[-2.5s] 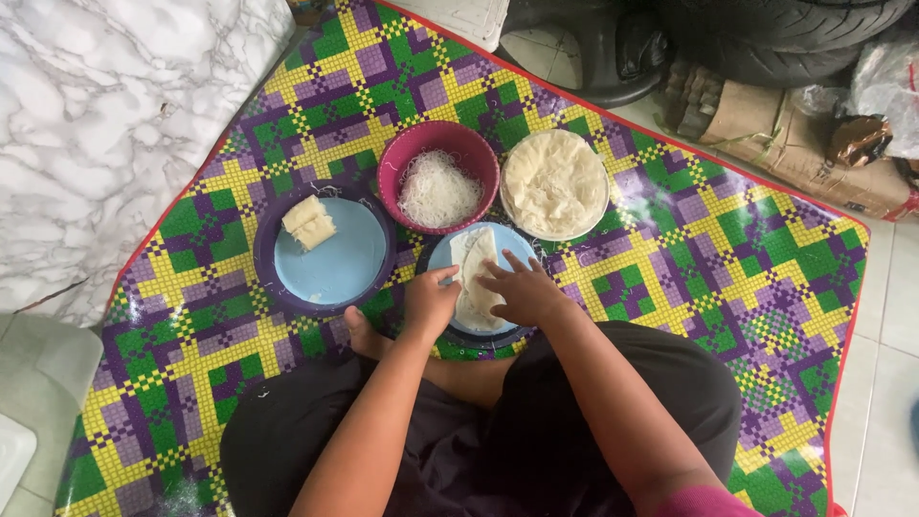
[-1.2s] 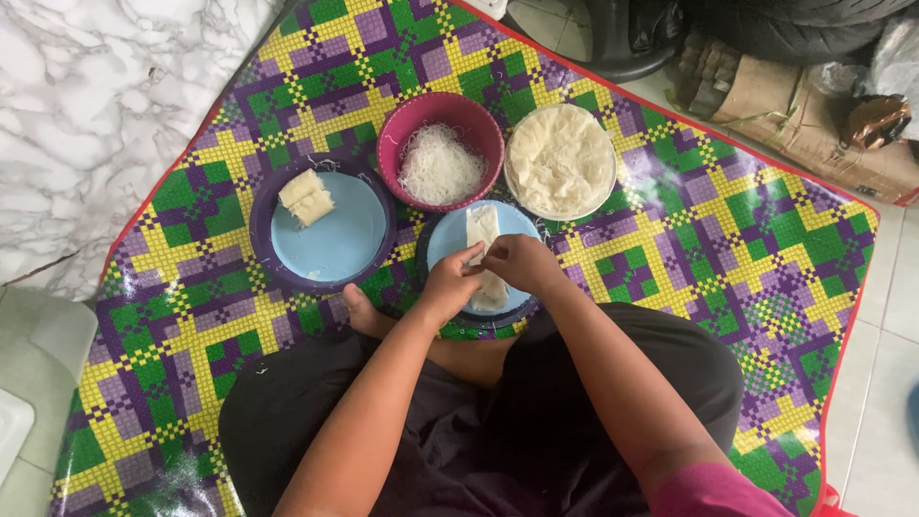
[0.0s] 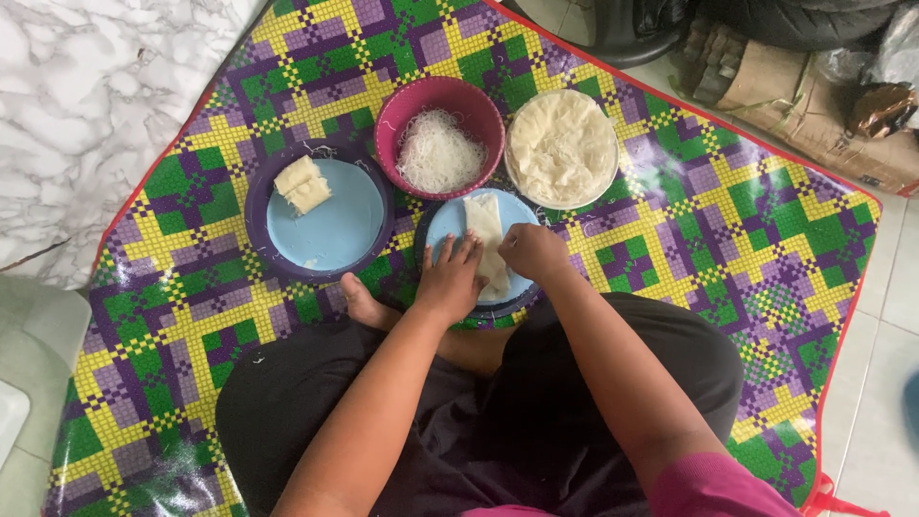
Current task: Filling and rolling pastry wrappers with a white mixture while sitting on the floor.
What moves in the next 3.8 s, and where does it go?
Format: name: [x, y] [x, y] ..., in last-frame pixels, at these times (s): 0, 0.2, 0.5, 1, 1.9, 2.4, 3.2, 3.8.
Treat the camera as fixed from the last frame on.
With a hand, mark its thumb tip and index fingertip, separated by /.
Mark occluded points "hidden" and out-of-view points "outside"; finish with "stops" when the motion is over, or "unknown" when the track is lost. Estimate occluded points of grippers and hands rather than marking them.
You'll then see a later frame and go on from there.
white filled pastry wrapper: [487, 246] [488, 246] [487, 247] [487, 245] [487, 246] [486, 245] [485, 247] [488, 266]
right hand: [510, 244]/[510, 246] [512, 246]/[510, 247] [514, 244]/[512, 246] [500, 273]/[522, 265] [502, 247]/[506, 245] [507, 241]/[509, 239] [496, 231]/[476, 209] [486, 231]/[459, 206]

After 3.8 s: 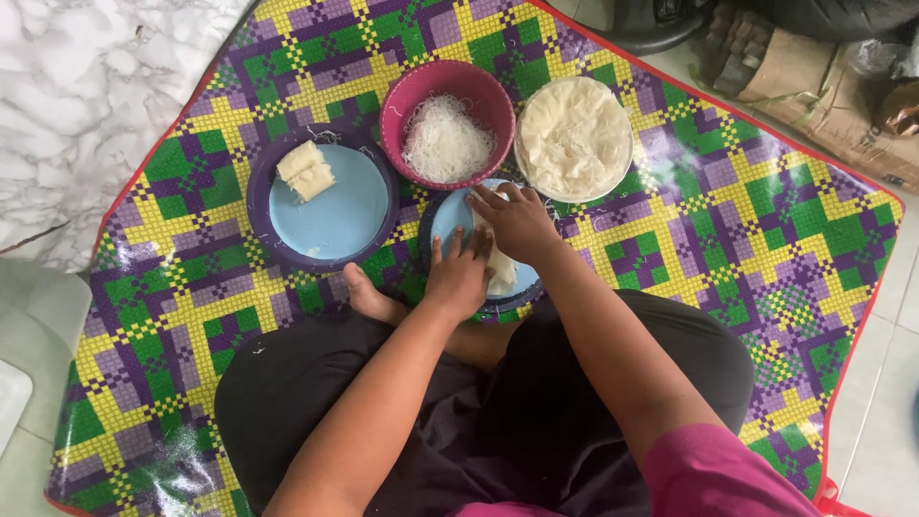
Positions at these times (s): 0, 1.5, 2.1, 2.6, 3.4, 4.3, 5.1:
white filled pastry wrapper: [497, 258] [501, 251] [502, 251] [502, 246] [504, 242] [502, 237] [493, 233]
left hand: [492, 268]/[490, 236] [489, 305]/[505, 282] [487, 304]/[508, 280] [482, 294]/[503, 277] [498, 286]/[508, 275] [498, 281]/[499, 268] [486, 264]/[484, 263]
right hand: [496, 222]/[469, 196] [529, 263]/[511, 250] [533, 276]/[517, 264] [537, 281]/[518, 266] [538, 291]/[518, 266] [518, 275]/[516, 260] [513, 275]/[500, 258]

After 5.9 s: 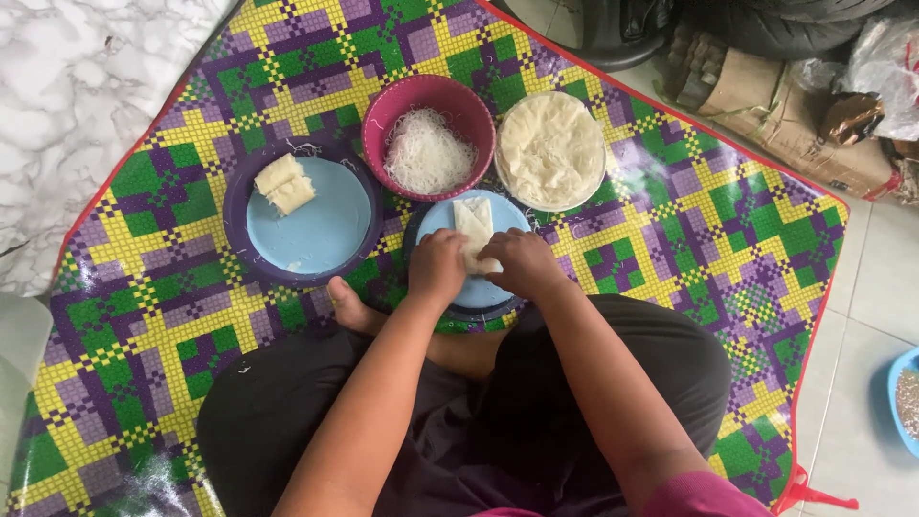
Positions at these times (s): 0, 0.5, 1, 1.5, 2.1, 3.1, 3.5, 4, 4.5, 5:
left hand: [461, 254]/[465, 245] [460, 262]/[475, 248] [454, 266]/[467, 255] [463, 274]/[466, 262] [466, 269]/[468, 256] [466, 261]/[464, 250] [465, 261]/[460, 257] [469, 258]/[463, 252] [469, 262]/[471, 252] [461, 266]/[469, 249]
right hand: [490, 277]/[481, 257] [490, 278]/[479, 258] [487, 278]/[477, 258] [486, 274]/[474, 256] [494, 270]/[483, 250] [489, 261]/[490, 246] [486, 261]/[494, 247] [500, 247]/[497, 235] [490, 266]/[483, 249] [490, 270]/[481, 244]

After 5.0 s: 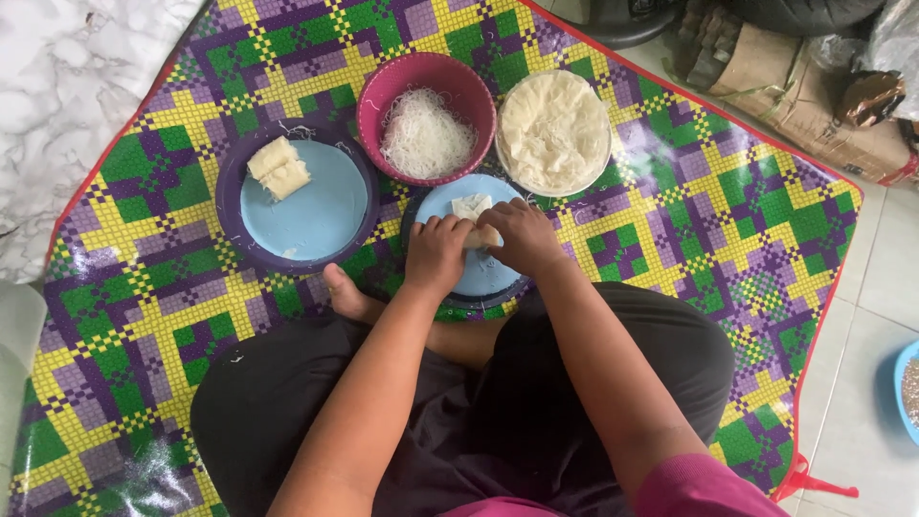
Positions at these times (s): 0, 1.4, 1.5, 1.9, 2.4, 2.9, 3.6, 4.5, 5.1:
left hand: [461, 246]/[469, 229] [465, 243]/[464, 237] [468, 246]/[464, 242] [466, 239]/[473, 231] [471, 253]/[469, 234] [464, 251]/[469, 232] [471, 231]/[473, 209] [472, 223]/[474, 206] [477, 225]/[458, 187]
right hand: [491, 250]/[482, 224] [491, 236]/[493, 228] [491, 239]/[495, 231] [491, 238]/[498, 222] [510, 247]/[506, 225] [501, 246]/[488, 222] [496, 223]/[490, 200] [483, 227]/[492, 204] [480, 236]/[486, 207]

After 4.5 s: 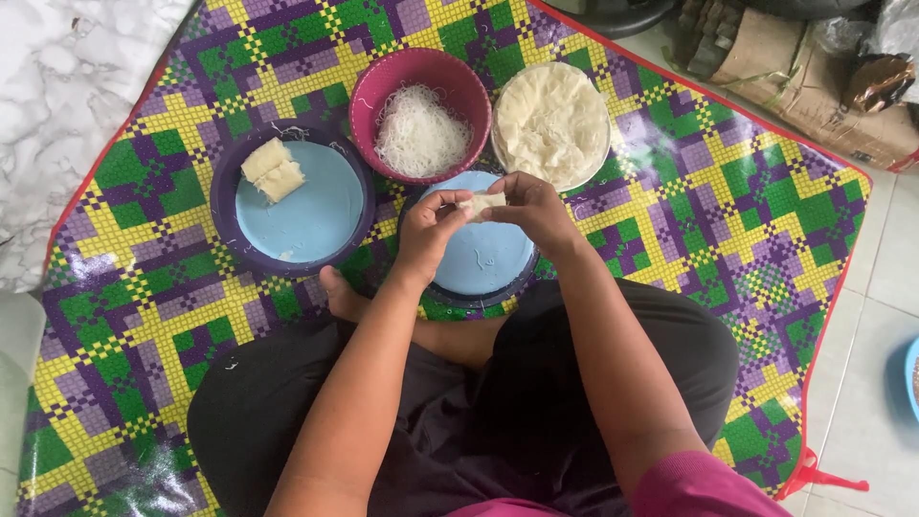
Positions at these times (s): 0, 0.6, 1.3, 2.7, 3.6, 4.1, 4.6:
white filled pastry wrapper: [481, 205] [477, 212] [471, 212] [450, 185] [452, 185] [444, 175] [440, 175]
left hand: [469, 215]/[471, 196] [474, 216]/[454, 177] [472, 217]/[456, 188] [431, 184]/[430, 155] [433, 184]/[429, 156] [422, 175]/[419, 148] [418, 174]/[413, 149]
right hand: [480, 218]/[489, 193] [477, 227]/[483, 197] [476, 221]/[476, 185] [483, 216]/[459, 208] [484, 206]/[470, 205] [485, 211]/[474, 188] [482, 265]/[492, 246]

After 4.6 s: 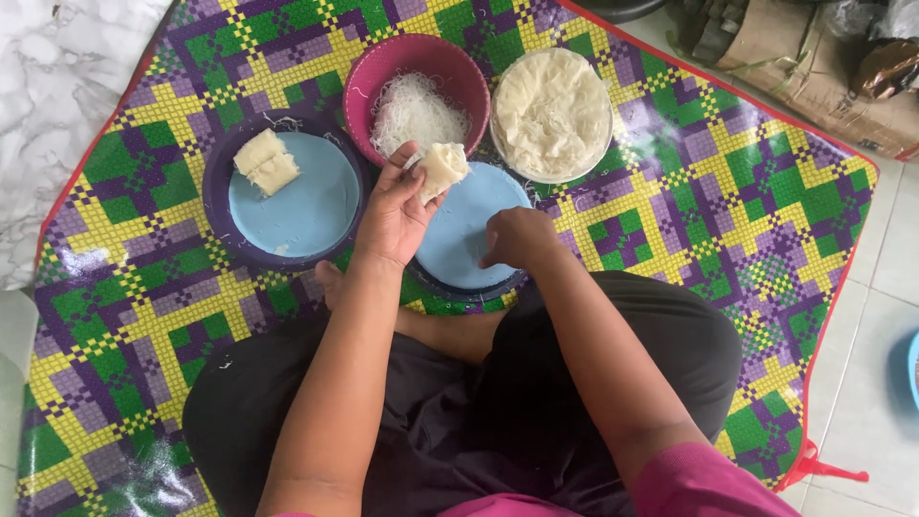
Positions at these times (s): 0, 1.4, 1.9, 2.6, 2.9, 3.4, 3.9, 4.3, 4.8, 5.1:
white filled pastry wrapper: [441, 171] [349, 144] [403, 159] [495, 233] [509, 249] [517, 259] [520, 271] [520, 258] [505, 254] [460, 234]
left hand: [419, 169]/[414, 145] [333, 136]/[315, 130] [393, 157]/[373, 128] [496, 232]/[479, 198] [503, 240]/[491, 218] [506, 253]/[494, 200] [522, 276]/[523, 245] [511, 270]/[502, 237] [498, 265]/[489, 229] [449, 248]/[441, 215]
right hand: [483, 262]/[494, 243] [442, 110]/[437, 85] [448, 96]/[439, 113] [516, 227]/[510, 216] [534, 249]/[524, 234] [543, 259]/[533, 241] [551, 274]/[535, 256] [546, 260]/[540, 239] [529, 258]/[521, 234] [479, 237]/[478, 213]

